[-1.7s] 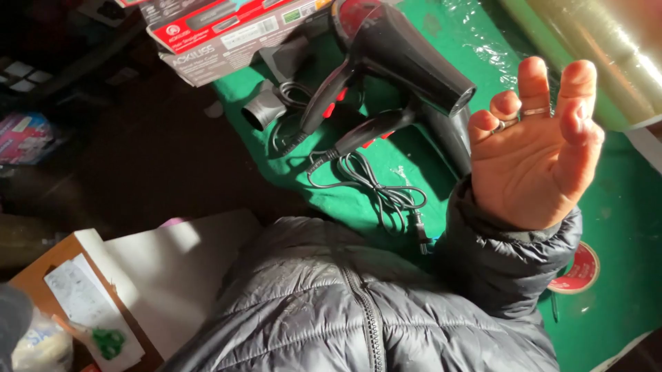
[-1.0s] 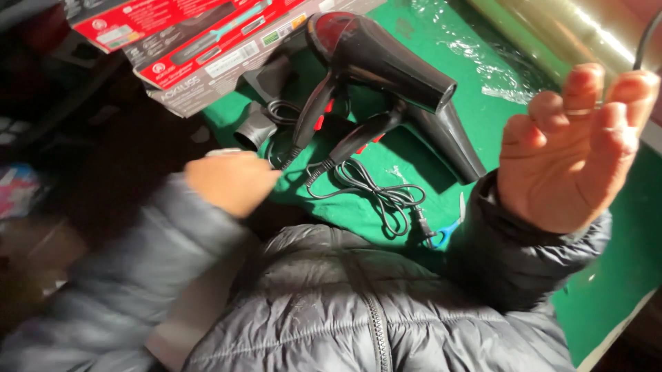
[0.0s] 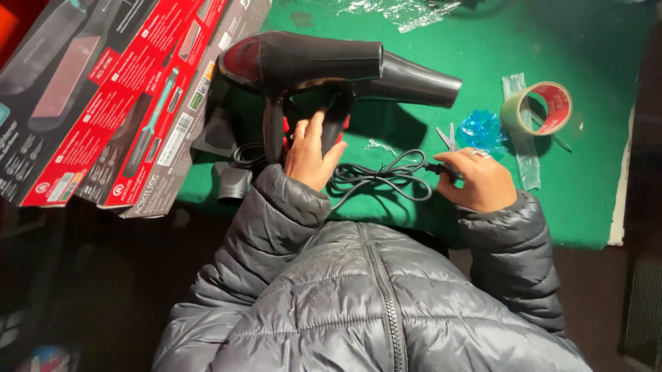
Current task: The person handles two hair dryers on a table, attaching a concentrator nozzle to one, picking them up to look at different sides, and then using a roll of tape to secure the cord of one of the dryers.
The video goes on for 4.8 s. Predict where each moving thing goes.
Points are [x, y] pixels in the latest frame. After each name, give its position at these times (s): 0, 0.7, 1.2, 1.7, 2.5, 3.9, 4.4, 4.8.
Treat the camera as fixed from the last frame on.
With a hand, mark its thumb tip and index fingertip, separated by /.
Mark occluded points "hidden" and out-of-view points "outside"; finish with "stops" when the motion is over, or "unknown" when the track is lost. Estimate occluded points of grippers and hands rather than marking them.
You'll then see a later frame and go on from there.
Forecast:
black hair dryer with red switches: [295, 62] [295, 62] [295, 62] [302, 80] [490, 69] [486, 93] [442, 86] [387, 70]
black hair dryer with red switches: [391, 81] [398, 71] [406, 70] [384, 63] stops
black concentrator nozzle: [233, 183] [233, 183] [233, 183] [233, 183] [233, 183] [292, 127] [290, 118] [271, 102]
left hand: [341, 146]/[321, 110] [369, 150]/[358, 112] [371, 180]/[357, 130] [288, 143]/[254, 118] [371, 184]/[369, 167] [242, 129]/[264, 121] [242, 135]/[219, 127] [283, 131]/[254, 83]
right hand: [445, 176]/[438, 157] [454, 150]/[456, 134] [466, 123]/[469, 103] [413, 155]/[413, 127] [439, 137]/[403, 135] [462, 148]/[456, 130] [428, 137]/[429, 118] [399, 124]/[407, 96]

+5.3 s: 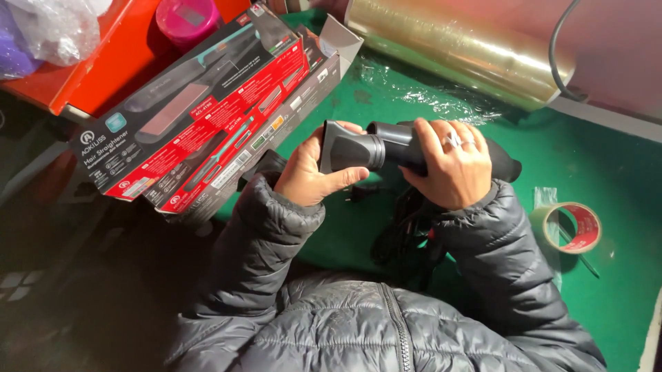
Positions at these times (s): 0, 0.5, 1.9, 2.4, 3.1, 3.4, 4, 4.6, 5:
black hair dryer with red switches: [419, 148] [415, 152] [424, 162] [418, 184] [405, 185] [392, 174] [335, 136] [356, 133] [360, 139]
black hair dryer with red switches: [499, 162] [499, 162] [499, 162] [499, 162] [499, 162] [499, 162] [499, 162] [457, 146] [469, 137]
black concentrator nozzle: [350, 150] [343, 145] [353, 165] [381, 195] [381, 215] [347, 195] [210, 177] [232, 146] [247, 151]
left hand: [361, 172]/[354, 133] [358, 167]/[350, 131] [376, 195]/[340, 125] [394, 273]/[397, 151] [421, 205]/[409, 189] [391, 201]/[369, 164] [289, 159]/[292, 133] [299, 137]/[296, 123] [313, 144]/[316, 128]
right hand: [403, 173]/[426, 118] [402, 178]/[410, 129] [385, 180]/[401, 140] [385, 178]/[394, 146] [387, 188]/[382, 158] [379, 185]/[384, 140] [442, 164]/[458, 128] [407, 201]/[448, 165] [449, 202]/[467, 168]

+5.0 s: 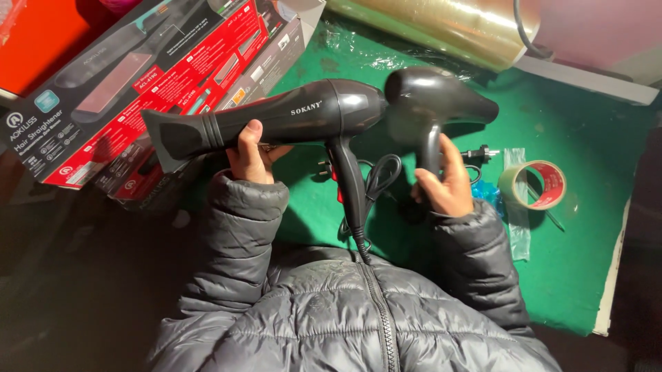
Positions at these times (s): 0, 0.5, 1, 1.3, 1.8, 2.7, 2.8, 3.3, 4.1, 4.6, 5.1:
black hair dryer with red switches: [308, 114] [378, 98] [397, 66] [387, 70] stops
black hair dryer with red switches: [437, 100] [592, 93] [612, 113] [474, 100] [374, 129] [354, 149] [352, 150] [362, 145] [365, 145] stops
black concentrator nozzle: [181, 136] [273, 99] [304, 80] [297, 96] stops
black concentrator nozzle: [225, 146] [225, 146] [225, 146] [225, 146] [225, 146] [239, 141] [244, 142] [285, 182] [290, 182] [296, 181] [295, 180]
left hand: [255, 123]/[260, 103] [332, 97]/[332, 85] [357, 72]/[361, 78] [320, 95]/[368, 101] [325, 160]/[320, 138] [268, 152]/[237, 128] [267, 154]/[232, 126] [297, 199]/[295, 163] [277, 163]/[270, 145] [290, 160]/[283, 148] [308, 165]/[286, 152]
right hand: [417, 175]/[436, 135] [510, 214]/[538, 152] [535, 228]/[554, 192] [495, 201]/[492, 153] [423, 196]/[424, 156] [373, 175]/[352, 134] [373, 176]/[352, 135] [374, 176]/[356, 134] [373, 175]/[358, 133] [375, 178]/[361, 135] [372, 178]/[362, 136]

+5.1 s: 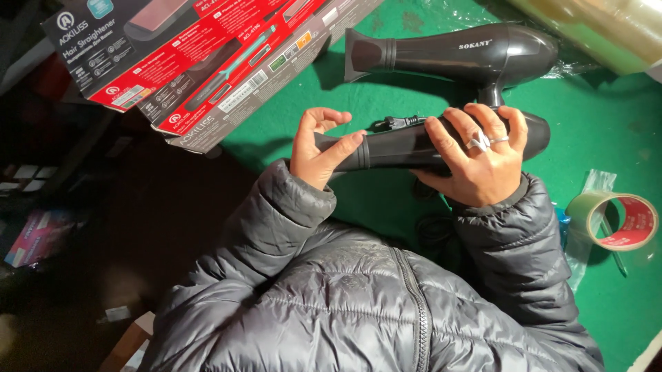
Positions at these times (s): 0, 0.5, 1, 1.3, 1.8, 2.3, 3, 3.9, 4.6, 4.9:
black hair dryer with red switches: [481, 55] [481, 55] [481, 55] [481, 55] [481, 55] [481, 55] [481, 55] [470, 45] [472, 51] [485, 57]
black hair dryer with red switches: [460, 142] [460, 144] [497, 186] [500, 209] [499, 193] [464, 146] [440, 118] outside outside outside
black concentrator nozzle: [368, 55] [368, 55] [368, 55] [368, 55] [368, 55] [368, 55] [368, 55] [361, 54] [363, 60] [370, 79]
black concentrator nozzle: [344, 152] [344, 157] [333, 175] [329, 182] [331, 177] [341, 153] [339, 158] [255, 134] [265, 135] [263, 135]
left hand: [357, 138]/[338, 118] [324, 123]/[333, 118] [309, 113]/[358, 132] [322, 128]/[358, 147] [334, 136]/[354, 143] [357, 136]/[342, 126] [355, 174]/[347, 137] [285, 120]/[265, 95] [295, 125]/[271, 87] [294, 126]/[271, 88]
right hand: [424, 169]/[431, 121] [536, 118]/[518, 101] [642, 187]/[567, 158] [603, 231]/[571, 189] [586, 182]/[558, 171] [556, 115]/[541, 109] [574, 111]/[567, 83] [453, 131]/[510, 85] [454, 143]/[514, 81] [480, 149]/[522, 87]

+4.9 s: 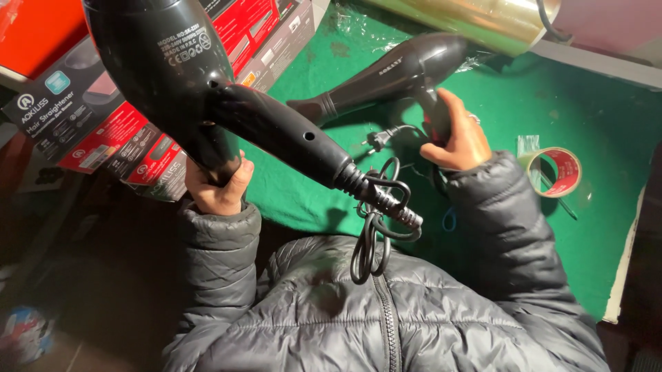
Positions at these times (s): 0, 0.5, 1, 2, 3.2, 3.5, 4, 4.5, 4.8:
black hair dryer with red switches: [403, 70] [640, 53] [642, 102] [573, 98] stops
black hair dryer with red switches: [165, 67] [177, 63] [209, 69] [275, 72] [311, 111] [309, 112] [305, 112] [312, 115] [315, 116]
black concentrator nozzle: [312, 109] [525, 48] [554, 68] [535, 60] stops
black concentrator nozzle: [221, 178] [230, 177] [239, 178] [256, 178] [284, 199] [286, 198] hidden hidden hidden
left hand: [248, 163]/[221, 135] [255, 163]/[229, 134] [267, 167]/[237, 133] [283, 166]/[260, 148] [298, 198]/[272, 158] [305, 184]/[275, 146] [297, 179]/[271, 143] [295, 184]/[272, 144] [295, 185]/[273, 144]
right hand: [425, 148]/[443, 88] [604, 175]/[641, 144] [602, 186]/[655, 163] [508, 188]/[545, 136] [370, 214]/[353, 214] [368, 204]/[361, 168] [381, 195]/[373, 174] [364, 182]/[355, 162] [369, 174]/[382, 130]

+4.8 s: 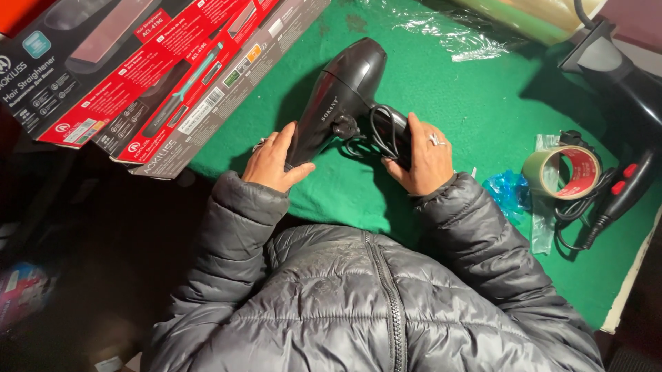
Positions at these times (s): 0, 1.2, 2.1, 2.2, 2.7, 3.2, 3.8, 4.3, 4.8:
roll of clear tape with red core: [563, 172] [561, 157] [373, 173] [375, 174] [373, 180] [377, 177] [377, 179] [370, 183] [367, 189]
left hand: [310, 167]/[290, 121] [325, 174]/[319, 133] [371, 214]/[357, 141] [367, 209]/[364, 150] [372, 220]/[358, 146] [375, 224]/[351, 139] [374, 221]/[368, 160] [376, 209]/[365, 155] [369, 200]/[362, 154]
right hand: [390, 161]/[411, 116] [527, 173]/[546, 173] [392, 199]/[386, 195] [388, 203]/[383, 196] [387, 219]/[378, 208] [388, 210]/[378, 199] [393, 204]/[383, 195] [386, 216]/[375, 205] [384, 222]/[375, 212]

